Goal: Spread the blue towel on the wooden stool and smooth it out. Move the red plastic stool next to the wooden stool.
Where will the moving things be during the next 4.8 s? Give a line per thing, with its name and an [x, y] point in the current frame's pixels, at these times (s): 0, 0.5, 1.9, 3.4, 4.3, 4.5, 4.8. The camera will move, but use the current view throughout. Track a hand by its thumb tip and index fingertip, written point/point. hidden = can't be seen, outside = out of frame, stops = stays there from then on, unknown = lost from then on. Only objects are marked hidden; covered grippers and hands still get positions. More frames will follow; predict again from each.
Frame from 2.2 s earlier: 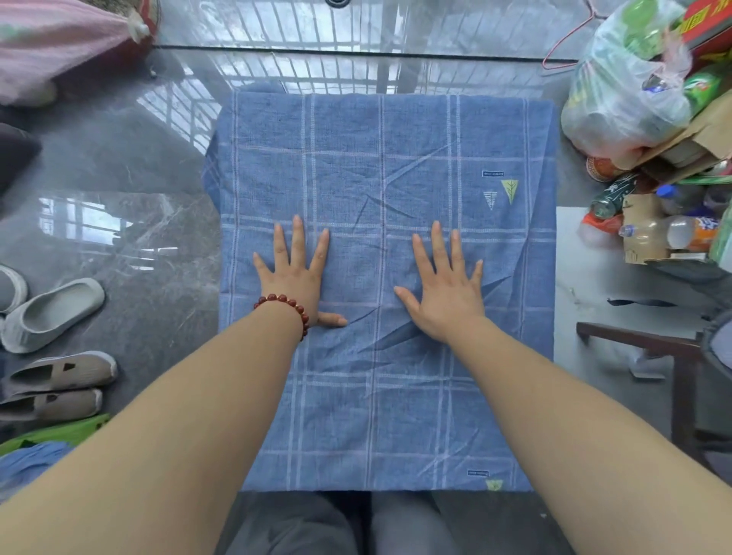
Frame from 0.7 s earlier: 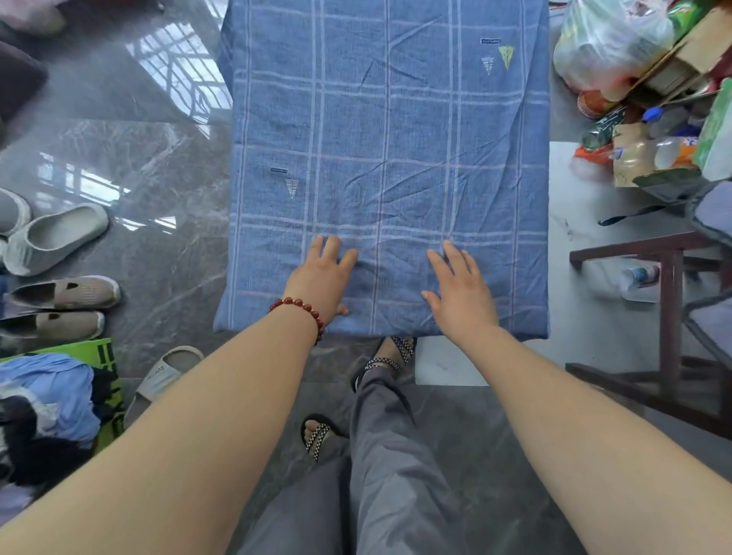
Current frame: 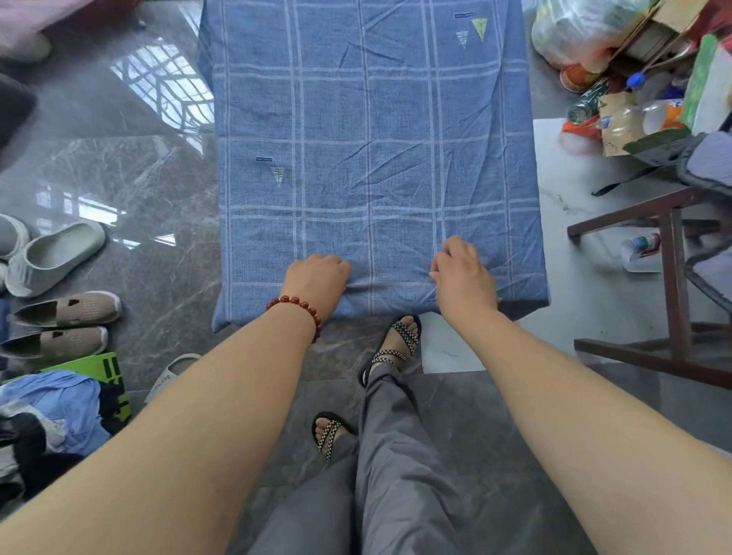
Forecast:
left hand: [332, 274]/[340, 271] [357, 280]/[346, 252] unknown
right hand: [438, 270]/[439, 269] [423, 273]/[431, 254] unknown

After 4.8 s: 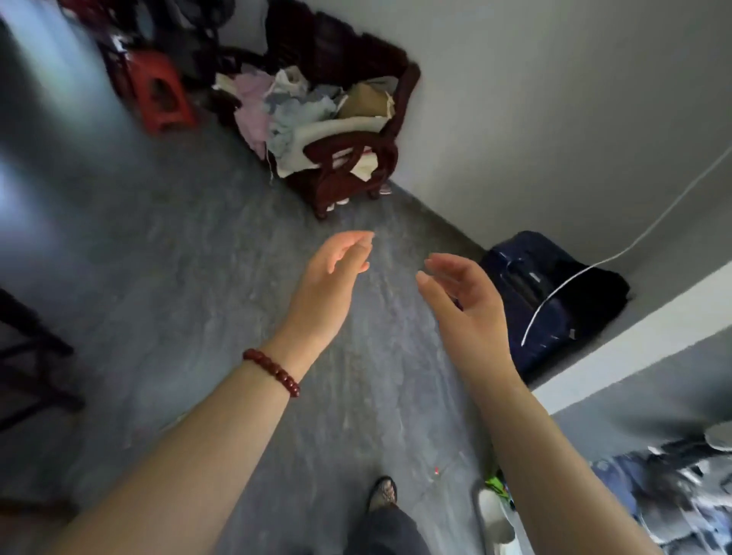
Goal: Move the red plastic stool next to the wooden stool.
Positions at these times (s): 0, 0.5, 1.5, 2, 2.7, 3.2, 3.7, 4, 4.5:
left hand: [364, 235]/[377, 230] [219, 128]/[231, 126] outside outside outside outside outside outside outside
right hand: [418, 272]/[428, 256] [265, 146]/[268, 135] [27, 82]/[26, 70] outside outside outside outside outside outside

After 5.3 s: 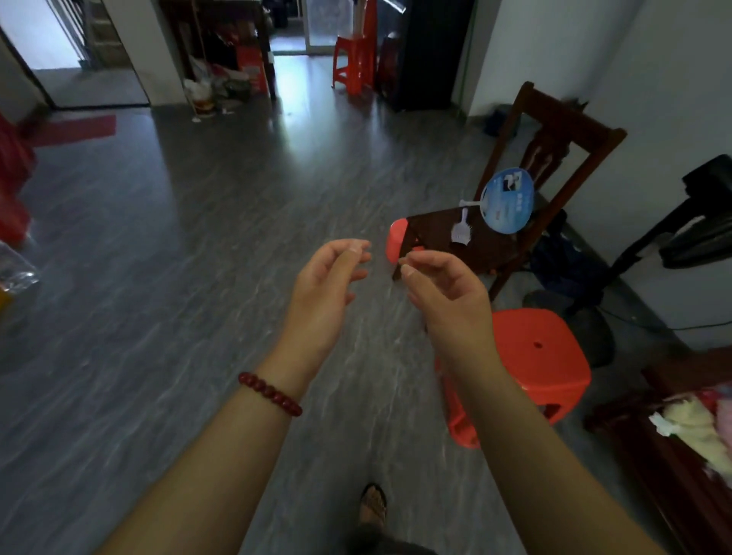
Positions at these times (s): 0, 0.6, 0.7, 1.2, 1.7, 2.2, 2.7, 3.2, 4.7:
left hand: [353, 246]/[373, 247] [376, 123]/[390, 123] [372, 105]/[383, 105] [361, 64]/[370, 64] [383, 25]/[390, 28] [378, 13]/[383, 14] outside outside outside
right hand: [403, 270]/[404, 260] [414, 137]/[416, 133] [406, 120]/[407, 115] [391, 78]/[392, 72] [402, 42]/[403, 37] [389, 28]/[390, 22] [373, 11]/[374, 7] [388, 12]/[389, 7] [459, 8]/[460, 4]

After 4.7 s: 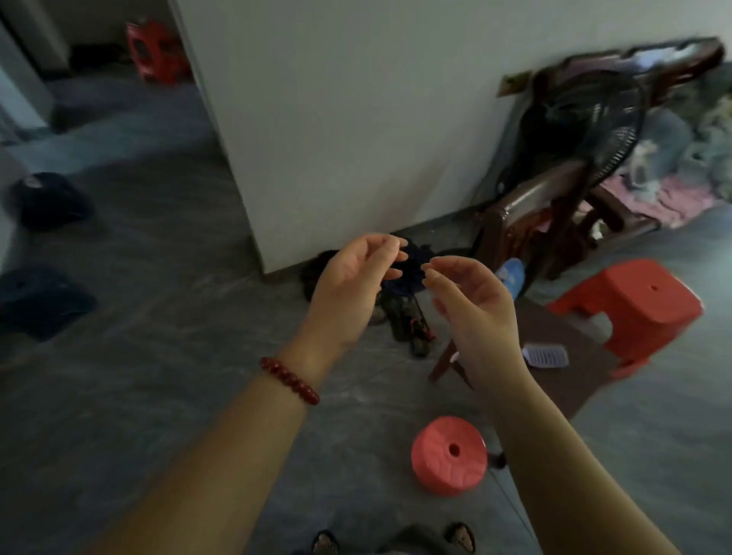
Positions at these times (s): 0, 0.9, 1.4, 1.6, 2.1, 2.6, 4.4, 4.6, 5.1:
small round red plastic stool: [451, 454] [451, 454] [451, 454] [451, 454] [451, 454] [451, 454] [479, 455] [491, 455] [565, 441]
left hand: [392, 237]/[410, 241] [627, 308]/[638, 303] [596, 339]/[605, 323] [575, 357]/[585, 342] [506, 410]/[518, 403] [461, 443]/[476, 426] [456, 457]/[485, 459] [465, 453]/[496, 457] [527, 446]/[576, 447]
right hand: [426, 270]/[429, 262] [637, 334]/[644, 327] [595, 347]/[598, 340] [576, 359]/[577, 355] [517, 407]/[515, 405] [479, 436]/[478, 432] [475, 478]/[484, 454] [486, 480]/[497, 457] [561, 478]/[573, 444]

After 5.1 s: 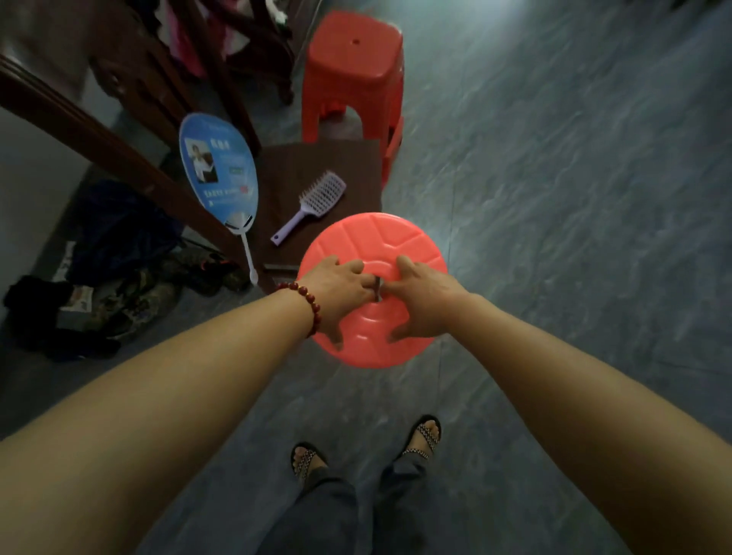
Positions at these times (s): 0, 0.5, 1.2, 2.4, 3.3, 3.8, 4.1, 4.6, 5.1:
small round red plastic stool: [374, 289] hidden hidden outside outside outside outside outside outside
left hand: [343, 344]/[382, 293] [495, 288]/[544, 226] outside outside outside outside outside outside outside
right hand: [389, 341]/[379, 291] [550, 273]/[547, 231] outside outside outside outside outside outside outside

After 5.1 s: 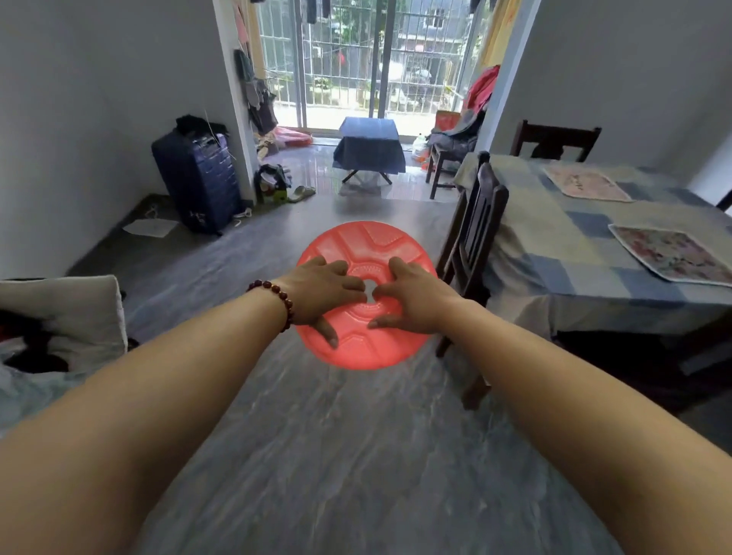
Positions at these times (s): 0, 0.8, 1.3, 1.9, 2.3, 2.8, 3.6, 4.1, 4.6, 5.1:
small round red plastic stool: [367, 294] [399, 164] [377, 130] [358, 105] [366, 86] [366, 80] [372, 89] [370, 107] [364, 138] [364, 159]
left hand: [343, 344]/[373, 292] [386, 187]/[401, 167] [367, 145]/[379, 132] [348, 117]/[359, 108] [358, 96]/[368, 88] [357, 89]/[366, 82] [363, 93]/[372, 90] [363, 110]/[371, 109] [358, 140]/[364, 139] [359, 160]/[363, 160]
right hand: [370, 326]/[373, 295] [400, 178]/[401, 170] [378, 138]/[378, 135] [359, 110]/[360, 108] [368, 91]/[368, 89] [367, 84]/[367, 83] [372, 90]/[372, 91] [371, 107]/[371, 110] [365, 138]/[366, 141] [365, 159]/[366, 162]

